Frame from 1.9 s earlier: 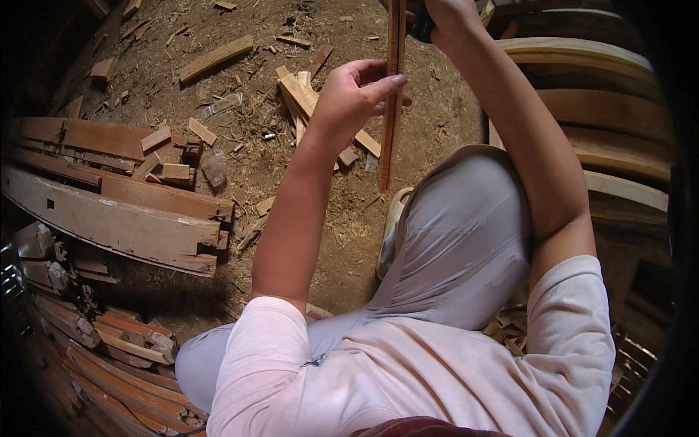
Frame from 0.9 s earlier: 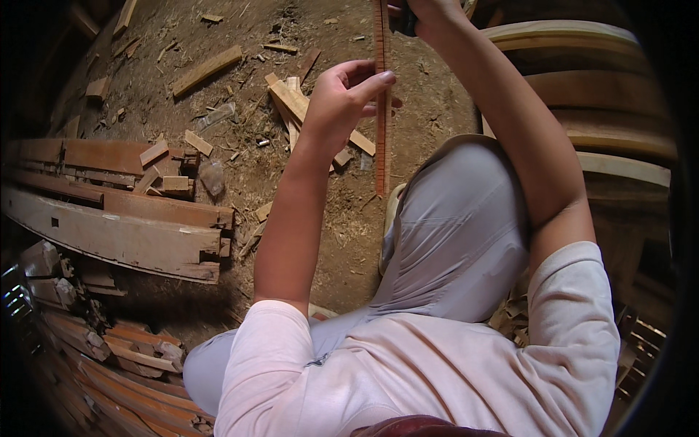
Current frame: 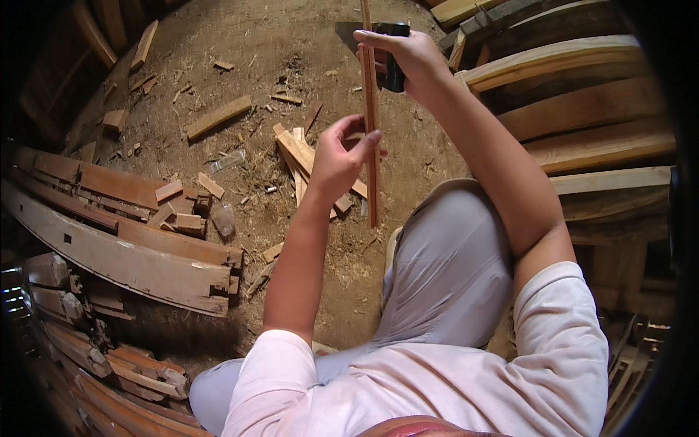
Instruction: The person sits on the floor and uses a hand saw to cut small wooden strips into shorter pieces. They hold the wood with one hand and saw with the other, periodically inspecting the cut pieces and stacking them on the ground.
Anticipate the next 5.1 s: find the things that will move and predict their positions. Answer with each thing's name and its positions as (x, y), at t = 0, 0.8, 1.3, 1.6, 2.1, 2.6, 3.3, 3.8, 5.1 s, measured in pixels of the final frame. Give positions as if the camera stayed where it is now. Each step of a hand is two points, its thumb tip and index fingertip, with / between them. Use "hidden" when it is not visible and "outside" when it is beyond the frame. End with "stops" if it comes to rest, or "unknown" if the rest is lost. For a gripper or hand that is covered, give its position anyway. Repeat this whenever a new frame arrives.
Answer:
hand saw with black handle: (384, 46) (358, 53) (353, 53) (318, 48) (306, 55) (325, 40) (338, 46) (412, 49) (369, 46)
reddish-brown wooden strip: (370, 126) (343, 112) (339, 99) (313, 108) (268, 90) (287, 75) (259, 71) (202, 145) hidden
pale wooden strip: (372, 82) (323, 31) (330, 34) (290, 36) (275, 49) (299, 41) (280, 45) (210, 132) hidden
left hand: (379, 131)/(374, 121) (356, 119)/(340, 115) (354, 117)/(329, 105) (338, 96)/(313, 86) (278, 122)/(259, 98) (289, 85)/(281, 77) (256, 64)/(259, 80) (190, 157)/(188, 156) (187, 169)/(184, 158)
right hand: (361, 36)/(368, 40) (325, 72)/(350, 76) (329, 73)/(344, 73) (305, 79)/(328, 76) (278, 74)/(301, 77) (300, 58)/(308, 59) (338, 50)/(344, 52) (390, 44)/(406, 63) (352, 54)/(375, 68)

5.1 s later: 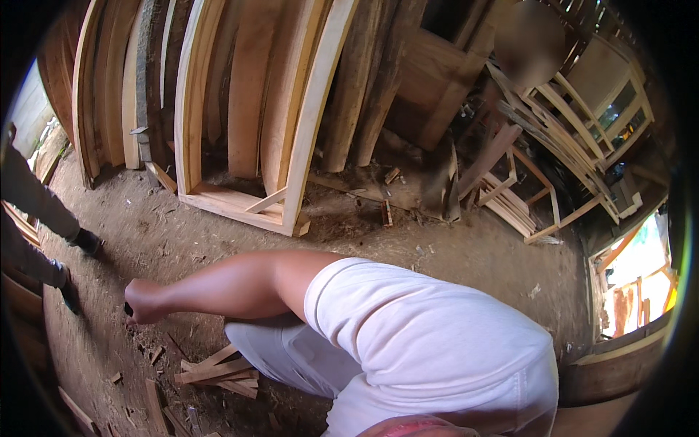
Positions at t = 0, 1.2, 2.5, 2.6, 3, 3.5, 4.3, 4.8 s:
hand saw with black handle: (128, 309) (128, 317) (129, 321) (127, 322) (126, 322) (128, 326) (132, 336) (136, 337)
right hand: (131, 326)/(145, 311) (132, 335)/(143, 319) (133, 339)/(145, 321) (132, 340)/(145, 322) (131, 339)/(145, 322) (133, 342)/(144, 325) (135, 329)/(143, 321) (135, 321)/(143, 314)

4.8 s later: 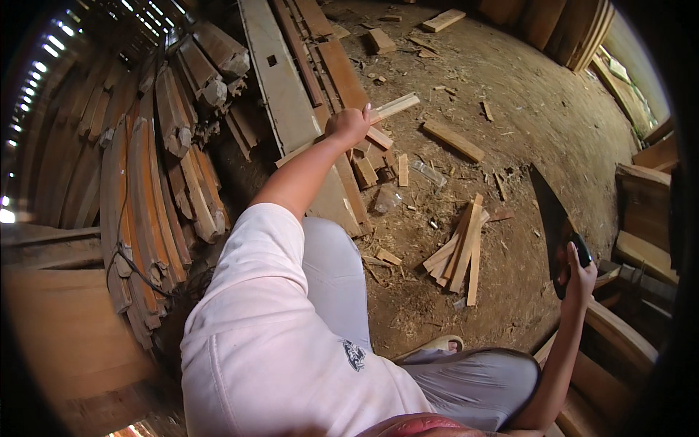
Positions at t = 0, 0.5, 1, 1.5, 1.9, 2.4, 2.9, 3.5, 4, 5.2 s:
hand saw with black handle: (558, 224) (542, 231) (474, 137) (448, 164) (466, 175) (454, 174) (439, 150) (375, 147) (382, 175) (386, 170)
reddish-brown wooden strip: (311, 147) (308, 155) (313, 156) (366, 162) (368, 167) (361, 165) (302, 158) (298, 159) stops
pale wooden strip: (377, 115) (365, 120) (377, 128) (449, 148) (459, 160) (439, 158) (359, 138) (347, 144) stops
left hand: (370, 107)/(359, 126) (361, 110)/(357, 129) (367, 119)/(357, 139) (431, 137)/(414, 154) (451, 148)/(431, 167) (429, 143)/(417, 162) (353, 130)/(341, 144) (339, 142)/(335, 145) stops
right hand: (572, 243)/(569, 252) (565, 239)/(560, 254) (469, 160)/(473, 166) (443, 156)/(448, 166) (454, 166)/(464, 176) (440, 167)/(448, 176) (430, 187)/(432, 194) (379, 182)/(383, 195) (389, 210)/(394, 225) (392, 202)/(393, 213)

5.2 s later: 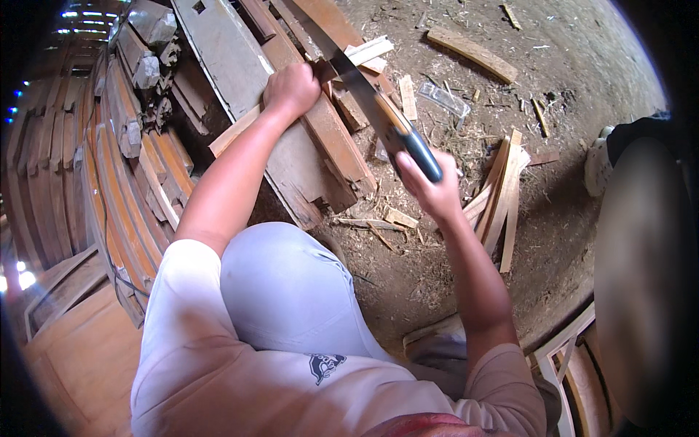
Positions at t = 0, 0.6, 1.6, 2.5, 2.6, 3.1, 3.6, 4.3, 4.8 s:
hand saw with black handle: (384, 109) (406, 145) (341, 52) (481, 94) (512, 92) (620, 130) (616, 133) (372, 109) (368, 114)
reddish-brown wooden strip: (257, 117) (257, 116) (262, 113) (259, 107) (260, 105) (281, 101) (459, 163) stops
pale wooden strip: (323, 72) (323, 70) (327, 65) (316, 69) (318, 70) (316, 92) (297, 95) (302, 69) (306, 76)
left hand: (312, 73)/(305, 79) (314, 72)/(309, 76) (327, 67)/(329, 63) (333, 73)/(318, 67) (329, 81)/(318, 69) (384, 4)/outside (369, 96)/(361, 45) (303, 81)/(294, 66) (306, 76)/(304, 72)
right hand: (400, 159)/(403, 172) (425, 196)/(429, 209) (348, 92)/(361, 106) (486, 164)/(476, 177) (512, 158)/(497, 171) (629, 177)/(614, 207) (620, 179)/(606, 203) (379, 172)/(393, 186) (375, 172)/(391, 183)

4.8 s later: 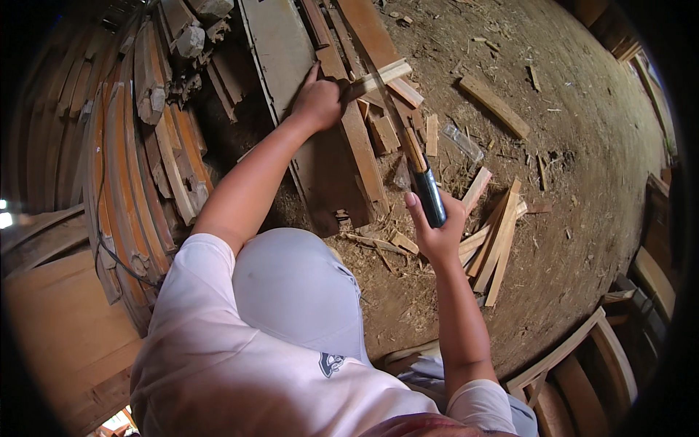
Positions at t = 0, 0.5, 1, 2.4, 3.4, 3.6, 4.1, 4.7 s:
hand saw with black handle: (408, 142) (392, 137) (405, 143) (415, 138) (462, 139) (463, 141) (460, 144) (454, 150)
pale wooden strip: (344, 94) (337, 105) (340, 102) (337, 102) (331, 111) stops
left hand: (346, 94)/(343, 89) (349, 96)/(343, 97) (342, 100)/(339, 97) (337, 101)/(336, 83) (341, 179)/(362, 161) (340, 184)/(362, 165) (280, 211)/(304, 196) (271, 253)/(285, 245)
right hand: (406, 194)/(414, 207) (394, 194)/(406, 207) (403, 196)/(410, 209) (414, 192)/(415, 209) (467, 190)/(460, 202) (465, 191)/(459, 203) (463, 193)/(456, 207) (461, 193)/(454, 209)

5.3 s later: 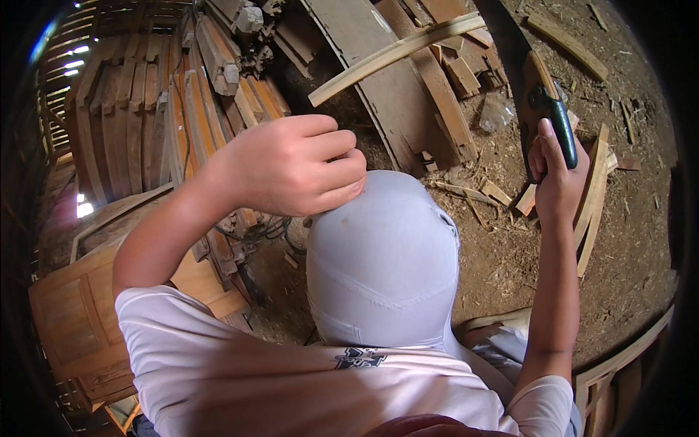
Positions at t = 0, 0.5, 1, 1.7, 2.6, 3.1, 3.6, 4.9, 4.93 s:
hand saw with black handle: (530, 74) (532, 78) (535, 76) (533, 79) (534, 80) (537, 85) (532, 77) (478, 53) (481, 51)
left hand: (338, 175)/(339, 170) (341, 163)/(341, 178) (348, 172)/(351, 187) (312, 102)/(318, 102) (339, 152)/(339, 164) (347, 134)/(344, 135) (424, 34)/(419, 23) (424, 38)/(420, 47) (424, 38)/(421, 47)
right hand: (544, 121)/(542, 142) (544, 123)/(541, 143) (544, 122)/(542, 143) (543, 122)/(539, 144) (543, 123)/(539, 142) (542, 122)/(538, 143) (538, 123)/(537, 142) (497, 115)/(497, 119) (499, 114)/(499, 119)

